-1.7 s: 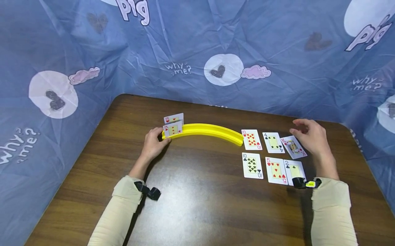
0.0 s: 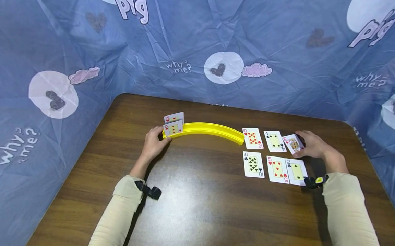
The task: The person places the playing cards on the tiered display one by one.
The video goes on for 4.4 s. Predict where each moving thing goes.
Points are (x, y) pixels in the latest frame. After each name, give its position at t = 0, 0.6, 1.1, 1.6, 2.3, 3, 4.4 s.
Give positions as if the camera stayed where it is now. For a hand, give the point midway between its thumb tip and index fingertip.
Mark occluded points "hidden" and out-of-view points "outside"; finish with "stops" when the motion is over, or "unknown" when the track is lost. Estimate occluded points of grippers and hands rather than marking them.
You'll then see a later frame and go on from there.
king of diamonds card: (294, 144) (293, 145) (292, 145) (294, 144) (296, 146) (300, 146) (305, 132)
right hand: (288, 142) (286, 143) (285, 143) (286, 143) (286, 142) (291, 144) (306, 127)

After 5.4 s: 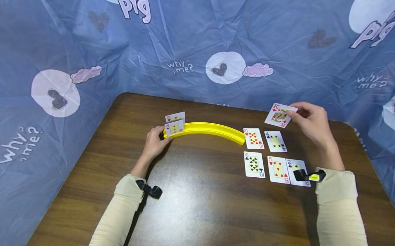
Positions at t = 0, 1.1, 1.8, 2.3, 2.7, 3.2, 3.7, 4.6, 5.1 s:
king of diamonds card: (281, 115) (238, 108) (220, 108) (211, 109) (203, 111) (198, 114) (197, 115) stops
right hand: (282, 110) (239, 102) (221, 103) (212, 104) (205, 107) (200, 109) (198, 110) (199, 113) (207, 108)

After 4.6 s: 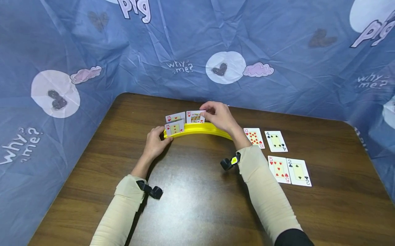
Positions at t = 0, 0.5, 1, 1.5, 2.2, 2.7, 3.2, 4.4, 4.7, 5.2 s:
right hand: (199, 113) (207, 108) (222, 107) (237, 108) (260, 117) (274, 126) (283, 138) (289, 160) (288, 164) (288, 166)

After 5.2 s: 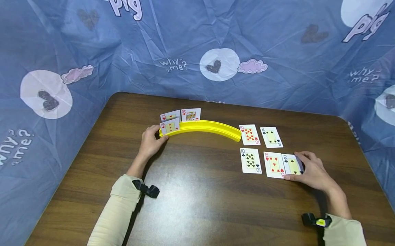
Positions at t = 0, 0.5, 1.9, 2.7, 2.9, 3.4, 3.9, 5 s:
two of clubs card: (293, 167) (292, 166) (301, 170) (305, 161) (305, 155) (296, 145) (277, 133) (229, 123)
right hand: (283, 162) (283, 163) (294, 162) (306, 152) (306, 147) (299, 137) (281, 125) (233, 115)

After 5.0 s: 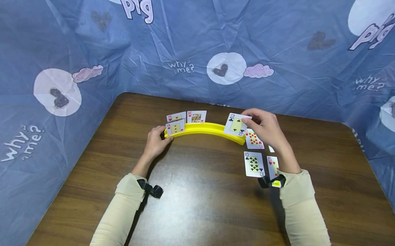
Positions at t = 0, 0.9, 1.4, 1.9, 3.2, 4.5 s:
two of clubs card: (237, 125) (214, 120) (204, 121) (198, 123) (195, 124) (195, 125)
right hand: (238, 118) (215, 114) (205, 115) (199, 117) (196, 118) (196, 119)

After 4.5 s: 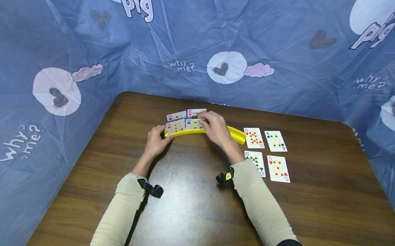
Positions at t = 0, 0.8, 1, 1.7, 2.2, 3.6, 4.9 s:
right hand: (197, 119) (209, 111) (219, 110) (252, 107) (264, 113) (270, 132) (268, 138)

